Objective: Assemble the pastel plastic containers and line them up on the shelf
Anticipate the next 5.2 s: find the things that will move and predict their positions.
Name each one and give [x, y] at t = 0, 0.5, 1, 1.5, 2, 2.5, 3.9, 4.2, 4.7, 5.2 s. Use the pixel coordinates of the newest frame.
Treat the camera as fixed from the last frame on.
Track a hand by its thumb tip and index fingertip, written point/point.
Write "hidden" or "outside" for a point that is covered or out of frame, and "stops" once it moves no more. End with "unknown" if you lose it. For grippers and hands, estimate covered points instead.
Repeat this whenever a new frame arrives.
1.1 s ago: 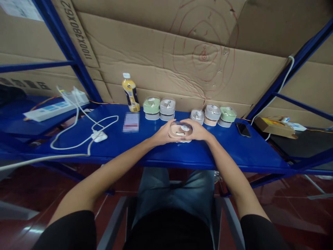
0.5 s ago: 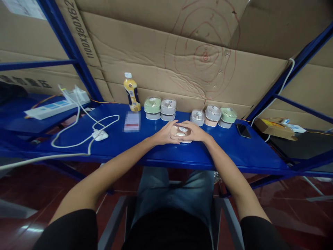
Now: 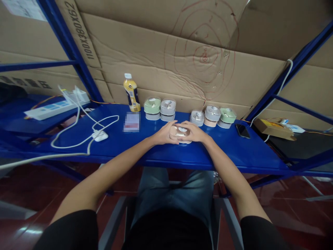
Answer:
pink plastic container with clear lid: [180, 132] [179, 132] [179, 130] [182, 118] [184, 116] stops
gray plastic container body: [168, 109] [168, 109] [168, 109] [170, 108] [173, 108] [183, 135] [176, 130] [181, 133] [182, 135] [196, 110]
clear lid of gray container: [168, 105] [168, 105] [168, 105] [170, 104] [173, 104] [184, 131] [196, 125] [182, 130] [182, 132] [196, 106]
cream container base: hidden hidden hidden hidden hidden [184, 140] [182, 139] [184, 142] [183, 142] [197, 115]
left hand: [179, 144]/[177, 121] [178, 144]/[177, 121] [176, 137]/[174, 120] [175, 115]/[173, 102] [176, 113]/[177, 103] [180, 141]/[188, 130] [175, 137]/[172, 120] [181, 143]/[178, 120] [181, 145]/[181, 124] [200, 112]/[189, 104]
right hand: [178, 140]/[174, 125] [177, 139]/[175, 125] [182, 141]/[179, 122] [183, 125]/[186, 117] [183, 124]/[184, 123] [184, 139]/[182, 125] [190, 131]/[192, 119] [179, 141]/[179, 123] [179, 143]/[177, 126] [222, 111]/[210, 112]

